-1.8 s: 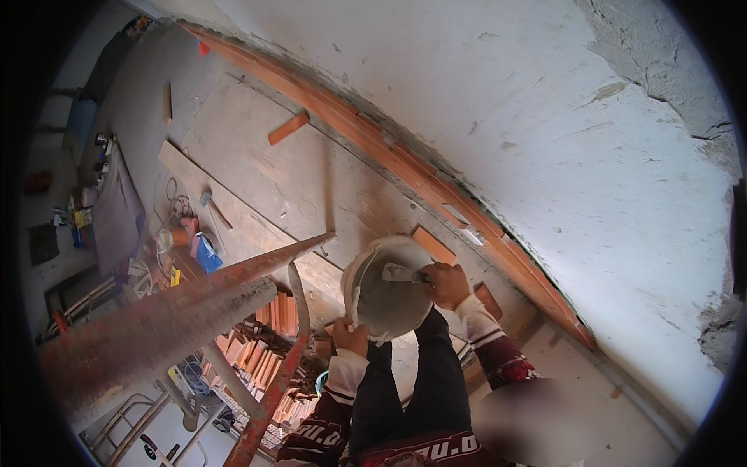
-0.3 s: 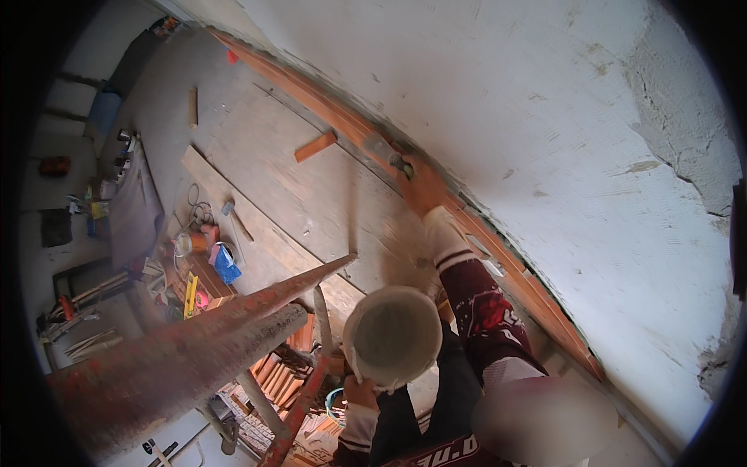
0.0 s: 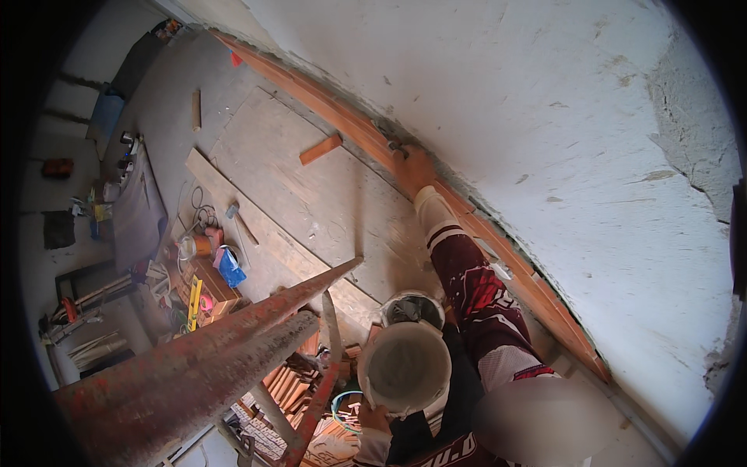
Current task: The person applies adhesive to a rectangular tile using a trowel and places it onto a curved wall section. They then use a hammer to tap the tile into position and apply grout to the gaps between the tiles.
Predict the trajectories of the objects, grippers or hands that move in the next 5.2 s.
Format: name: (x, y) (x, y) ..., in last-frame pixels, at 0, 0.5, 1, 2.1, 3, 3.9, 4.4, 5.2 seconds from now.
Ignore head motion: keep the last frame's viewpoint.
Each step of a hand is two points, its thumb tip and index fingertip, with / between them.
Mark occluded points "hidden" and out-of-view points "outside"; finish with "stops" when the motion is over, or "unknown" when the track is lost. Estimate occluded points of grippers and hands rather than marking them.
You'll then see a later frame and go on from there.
white plastic mortar bucket: (405, 368) (406, 364) (409, 366) (403, 355) (405, 357) (419, 332) (443, 339) (453, 336)
small putty knife trowel: (392, 141) (391, 139) (391, 141) (450, 211) (420, 180) (460, 317) (446, 321) (455, 334)
left hand: (384, 405)/(380, 398) (386, 406)/(379, 394) (395, 414)/(386, 402) (378, 394)/(371, 389) (378, 395)/(372, 387) (384, 356)/(377, 353) (403, 361)/(398, 354) (413, 362)/(406, 355)
right hand: (397, 151)/(399, 152) (391, 147)/(394, 148) (393, 156)/(393, 148) (455, 226)/(456, 217) (426, 201)/(430, 191) (479, 334)/(477, 322) (455, 332)/(451, 323) (470, 352)/(472, 337)

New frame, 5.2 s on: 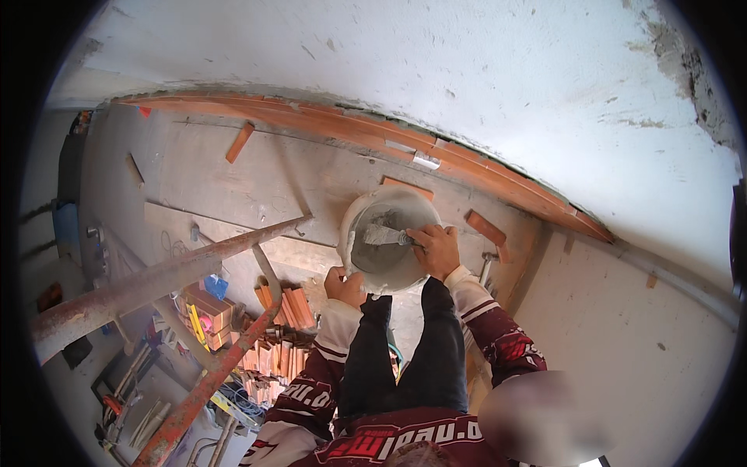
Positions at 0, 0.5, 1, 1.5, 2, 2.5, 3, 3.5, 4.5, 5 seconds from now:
white plastic mortar bucket: (390, 239) (371, 246) (370, 311) (365, 291) (363, 302) (362, 297) (365, 290) (372, 259) (382, 251) (365, 235)
small putty knife trowel: (390, 236) (382, 148) (361, 115) (365, 115) (332, 121) (388, 131) (398, 137) (391, 249) (372, 254) (381, 222)
left hand: (360, 280)/(351, 276) (356, 293)/(349, 290) (352, 348)/(346, 345) (347, 338)/(337, 333) (344, 345)/(337, 341) (343, 339)/(336, 334) (343, 333)/(337, 327) (348, 301)/(339, 297) (351, 289)/(344, 285) (345, 279)/(339, 276)
right hand: (417, 250)/(409, 233) (404, 163)/(403, 145) (375, 128)/(377, 121) (376, 125)/(377, 123) (340, 133)/(344, 128) (398, 145)/(399, 135) (405, 156)/(410, 146) (413, 252)/(409, 247) (391, 264)/(385, 251) (407, 236)/(404, 221)

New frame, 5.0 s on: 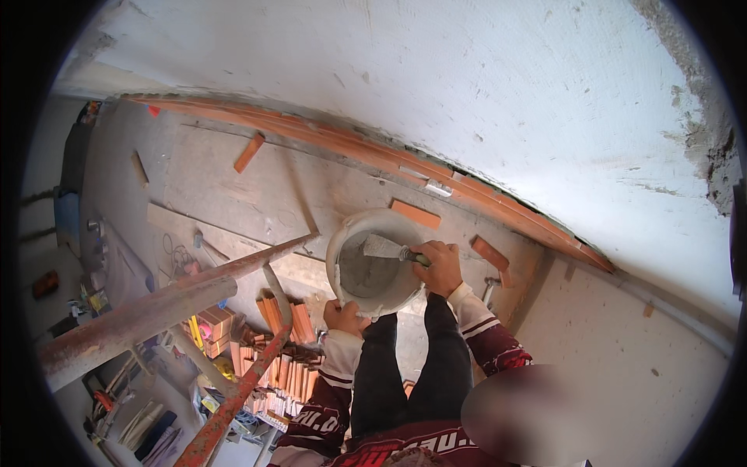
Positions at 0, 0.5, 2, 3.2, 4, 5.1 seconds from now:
white plastic mortar bucket: (375, 262) (374, 289) (369, 318) (369, 319) (385, 283) (399, 282)
small putty knife trowel: (392, 250) (376, 155) (388, 156) (400, 162) (402, 265) (387, 283)
left hand: (354, 304)/(348, 301) (353, 332)/(347, 325) (349, 357)/(341, 351) (349, 357)/(342, 352) (360, 323)/(351, 319) (368, 319)/(361, 316)
right hand: (418, 265)/(414, 250) (394, 170)/(397, 159) (395, 172)/(398, 163) (409, 180)/(412, 170) (421, 274)/(419, 268) (407, 294)/(401, 280)

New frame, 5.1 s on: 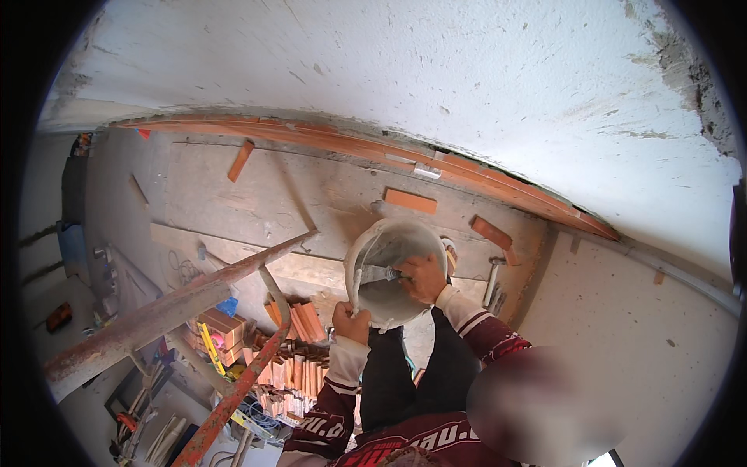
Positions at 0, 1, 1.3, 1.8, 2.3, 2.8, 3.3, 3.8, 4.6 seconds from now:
white plastic mortar bucket: (393, 271) (382, 243) (387, 275) (385, 284) (382, 285) (389, 279) (399, 261) (399, 267) (410, 233)
small putty knife trowel: (382, 273) (440, 165) (458, 167) (480, 173) (458, 173) (482, 218) (412, 235) (398, 259) (416, 223)
left hand: (366, 311)/(358, 308) (366, 288)/(358, 282) (367, 308)/(362, 305) (367, 326)/(360, 319) (366, 325)/(360, 319) (368, 315)/(362, 312) (374, 297)/(366, 295) (372, 301)/(365, 295) (385, 275)/(378, 270)
right hand: (403, 283)/(396, 268) (460, 185)/(462, 173) (475, 183)/(473, 177) (490, 190)/(488, 181) (468, 190)/(471, 181) (482, 225)/(482, 214) (430, 243)/(427, 238) (407, 268)/(401, 259) (442, 241)/(440, 225)

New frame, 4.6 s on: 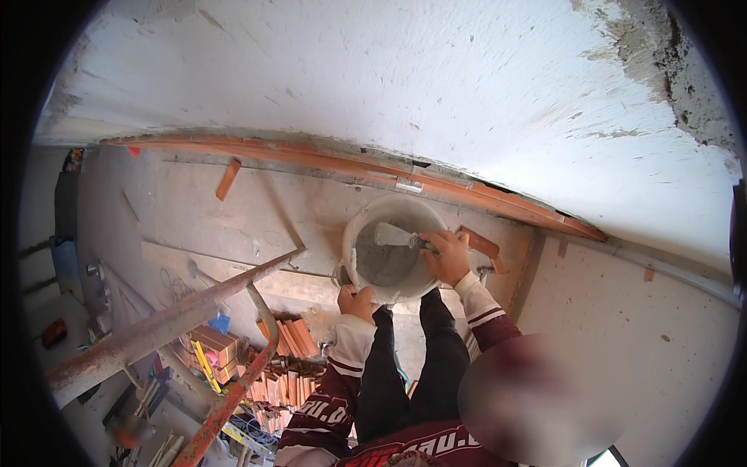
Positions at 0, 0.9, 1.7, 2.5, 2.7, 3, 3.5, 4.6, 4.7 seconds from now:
white plastic mortar bucket: (393, 248) (370, 298) (373, 292) (380, 297) (379, 295) (377, 295) (380, 295) (389, 288) (389, 288)
small putty knife trowel: (399, 237) (424, 174) (440, 180) (457, 186) (450, 190) (412, 180) (468, 193) (400, 265) (402, 266)
left hand: (371, 289)/(364, 284) (351, 333)/(346, 331) (353, 334)/(345, 329) (359, 335)/(355, 328) (358, 333)/(353, 328) (357, 333)/(350, 328) (361, 332)/(354, 330) (371, 320)/(361, 316) (372, 320)/(362, 315)
right hand: (425, 253)/(422, 238) (439, 187)/(440, 181) (454, 194)/(453, 189) (469, 201)/(469, 195) (460, 212)/(462, 204) (424, 202)/(429, 191) (478, 213)/(480, 203) (414, 273)/(412, 270) (415, 275)/(413, 272)

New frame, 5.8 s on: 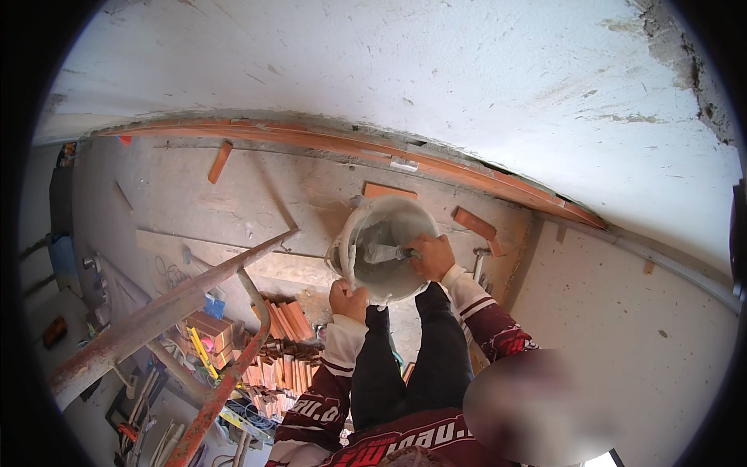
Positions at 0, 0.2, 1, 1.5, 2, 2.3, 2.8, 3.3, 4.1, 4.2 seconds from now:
white plastic mortar bucket: (388, 248) (385, 241) (373, 267) (365, 284) (365, 276) (365, 281) (366, 280) stops
small putty knife trowel: (389, 253) (393, 243) (427, 153) (426, 152) (407, 156) (414, 159) (459, 173) (427, 164) (501, 185) (499, 186)
left hand: (363, 288)/(354, 287) (363, 284)/(354, 282) (354, 308)/(348, 303) (348, 324)/(342, 320) (347, 317)/(341, 312) stops
right hand: (413, 261)/(408, 247) (418, 254)/(414, 240) (448, 170)/(450, 162) (444, 164)/(442, 159) (420, 171)/(424, 160) (425, 175)/(429, 165) (469, 191)/(472, 181) (440, 187)/(445, 176) (510, 205)/(513, 195) (506, 207)/(509, 197)

